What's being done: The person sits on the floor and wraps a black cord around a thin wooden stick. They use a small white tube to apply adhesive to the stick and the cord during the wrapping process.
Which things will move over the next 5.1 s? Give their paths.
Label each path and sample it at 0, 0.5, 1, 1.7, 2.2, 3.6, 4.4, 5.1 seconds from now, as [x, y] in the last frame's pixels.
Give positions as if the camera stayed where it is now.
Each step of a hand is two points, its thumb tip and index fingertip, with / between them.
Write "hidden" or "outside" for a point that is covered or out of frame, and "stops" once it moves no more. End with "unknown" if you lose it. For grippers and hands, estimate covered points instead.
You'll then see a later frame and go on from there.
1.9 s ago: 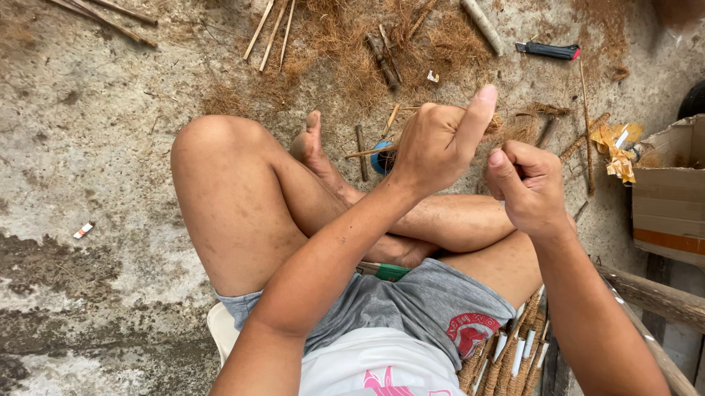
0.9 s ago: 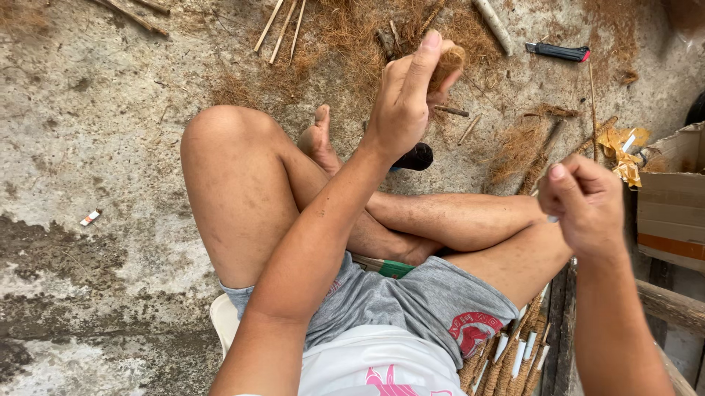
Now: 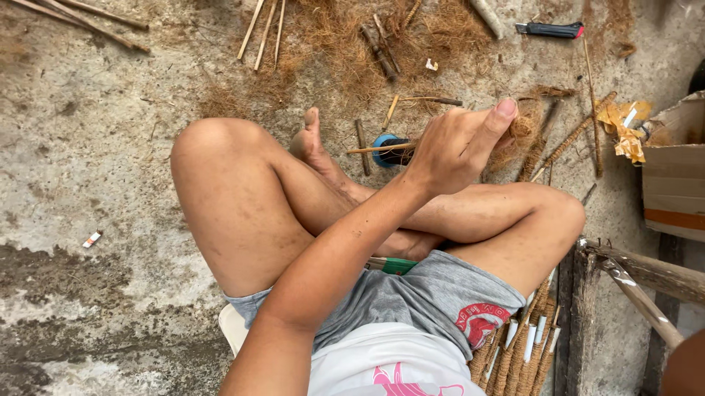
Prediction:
wooden stick wrapped in brown coconut fiber: [520, 128] [497, 106] [485, 135] [481, 133] [483, 138] [481, 141] [487, 136] [478, 134]
left hand: [504, 107]/[483, 151] [504, 118]/[475, 136] [516, 146]/[498, 133] [505, 144]/[497, 123] [512, 148]/[498, 137] [526, 131]/[486, 153] [519, 164]/[490, 143] [505, 135]/[484, 144]
right hand: [537, 77]/[550, 77] [542, 108]/[552, 85] [512, 151]/[540, 95] [509, 132]/[513, 111] [492, 135]/[493, 109] [541, 141]/[538, 133] [568, 162]/[547, 144] [603, 163]/[619, 150]

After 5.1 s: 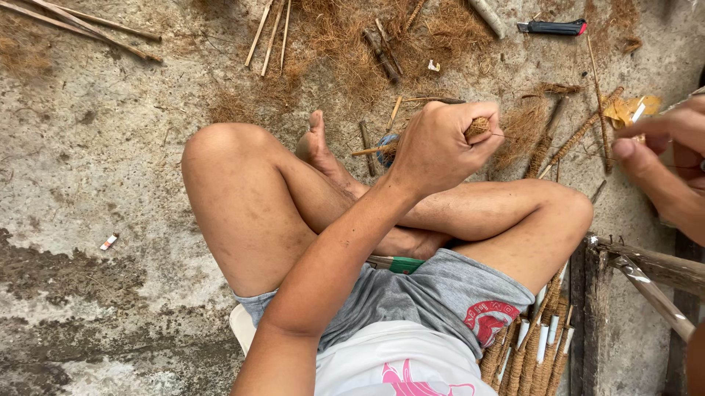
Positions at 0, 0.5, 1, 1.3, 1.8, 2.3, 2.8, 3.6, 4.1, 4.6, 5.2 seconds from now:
wooden stick wrapped in brown coconut fiber: [476, 129] [513, 173] [508, 179] [476, 140] [483, 121] [510, 185] [502, 158] [429, 163] [499, 160] [500, 145] [443, 68]
left hand: [502, 128]/[482, 139] [535, 175]/[515, 174] [538, 177]/[519, 185] [503, 136]/[485, 151] [502, 119]/[489, 124] [521, 179]/[509, 180] [520, 153]/[500, 161] [515, 201]/[500, 183] [524, 160]/[506, 165] [513, 159]/[502, 145] [452, 84]/[449, 96]
right hand: [605, 153]/[622, 140] [533, 231]/[545, 218] [540, 62]/[557, 62] [545, 99]/[553, 105] [530, 225]/[518, 204] [510, 124]/[490, 115] [550, 133]/[545, 125] [496, 208]/[499, 206] [531, 142]/[516, 127] [523, 145]/[514, 136] [543, 123]/[526, 131]

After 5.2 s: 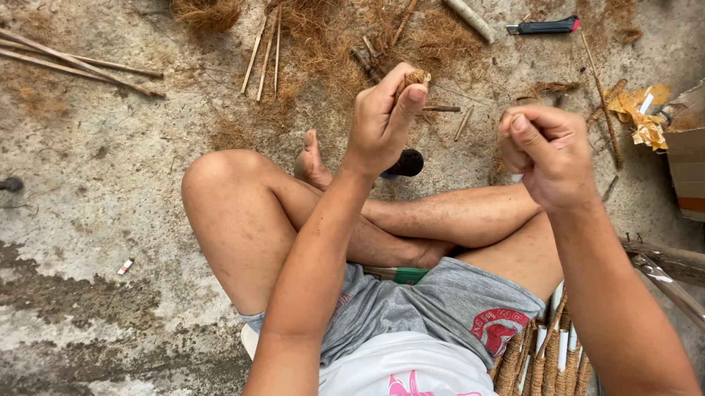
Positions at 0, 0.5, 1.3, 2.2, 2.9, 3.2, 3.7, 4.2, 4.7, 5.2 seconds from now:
wooden stick wrapped in brown coconut fiber: [414, 80] [415, 64] [348, 40] [376, 62] [385, 72] [405, 72] [420, 116] [443, 119] [446, 113] [440, 101]
small white tube wound with black cord: [515, 177] [515, 168] [514, 155] [691, 150] [608, 69] [612, 75] [619, 85] [510, 84] [470, 166] [546, 109]
left hand: [421, 95]/[427, 106] [405, 75]/[427, 80] [351, 58]/[371, 57] [374, 76]/[389, 83] [390, 83]/[402, 93] [407, 89]/[416, 95] [427, 118]/[433, 109] [443, 124]/[444, 113] [451, 120]/[454, 112] [442, 108]/[451, 104]
right hand: [520, 123]/[505, 132] [501, 163]/[488, 163] [508, 153]/[518, 119] [692, 139]/[628, 175] [604, 83]/[566, 109] [455, 170]/[469, 180] [621, 84]/[586, 128] [507, 90]/[490, 111] [458, 166]/[460, 169] [557, 115]/[530, 113]

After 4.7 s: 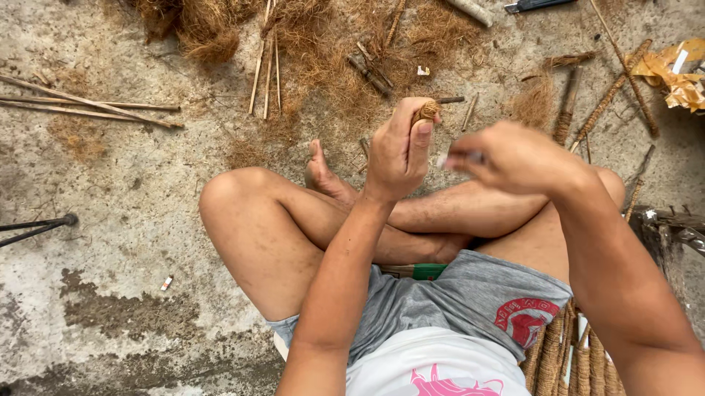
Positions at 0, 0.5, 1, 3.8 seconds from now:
wooden stick wrapped in brown coconut fiber: [425, 113] [419, 102] [424, 102] [469, 136]
small white tube wound with black cord: [463, 160] [523, 95] [525, 121] hidden
left hand: [430, 120]/[436, 110] [419, 109]/[431, 103] [430, 112]/[438, 104] [472, 145]/[467, 127]
right hand: [450, 161]/[455, 164] [535, 100]/[508, 102] [517, 120]/[515, 150] unknown

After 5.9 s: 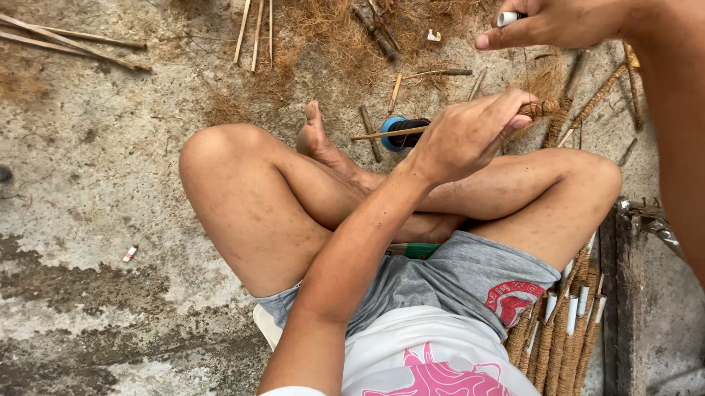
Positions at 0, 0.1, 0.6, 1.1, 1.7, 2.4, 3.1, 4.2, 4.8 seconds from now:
wooden stick wrapped in brown coconut fiber: [531, 110] [518, 99] [503, 60] [497, 54] [510, 114] [509, 104] [476, 62] [406, 129] [478, 74]
small white tube wound with black cord: hidden [521, 11] [551, 48] [503, 127] [469, 73] [510, 48] hidden hidden [515, 72]
left hand: [520, 117]/[528, 94] [516, 109]/[520, 88] [506, 80]/[507, 54] [498, 74]/[497, 42] [501, 129]/[500, 112] [502, 120]/[505, 91] [475, 80]/[475, 56] [496, 125]/[495, 112] [460, 91]/[476, 71]

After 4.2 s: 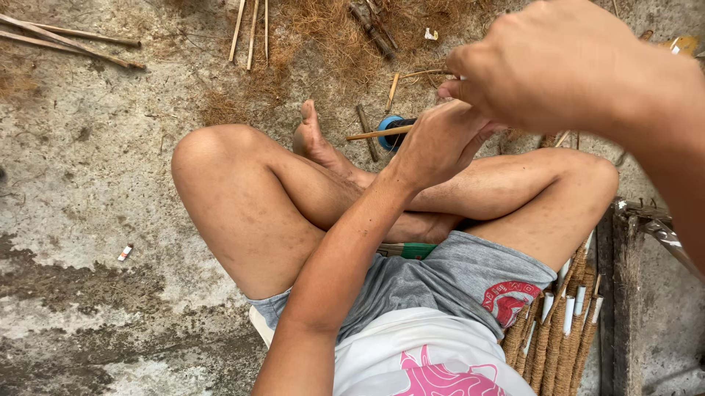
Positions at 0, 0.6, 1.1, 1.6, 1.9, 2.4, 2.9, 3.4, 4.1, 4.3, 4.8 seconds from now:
wooden stick wrapped in brown coconut fiber: [403, 130] [477, 76] [464, 62] [454, 56] [449, 48] [435, 36] [443, 44] [444, 49] [455, 47] [484, 75] [497, 104]
small white tube wound with black cord: hidden [514, 74] [531, 38] [518, 32] [509, 26] [485, 28] outside outside [473, 29] [467, 37] [453, 56]
left hand: [494, 126]/[493, 113] [459, 92]/[475, 72] [453, 76]/[451, 54] [441, 58]/[457, 48] [432, 53]/[461, 47] [421, 35]/[449, 52] [438, 64]/[447, 70] [439, 68]/[445, 60] [429, 54]/[448, 48] [470, 91]/[469, 87] [478, 110]/[486, 92]
right hand: [454, 95]/[490, 83] [521, 62]/[472, 59] [493, 46]/[477, 49] [476, 34]/[463, 39] [465, 31]/[454, 35] [459, 18]/[443, 36] outside/[494, 26] outside/[486, 32] [411, 124]/[443, 126] [443, 119]/[470, 111] [450, 74]/[475, 64]

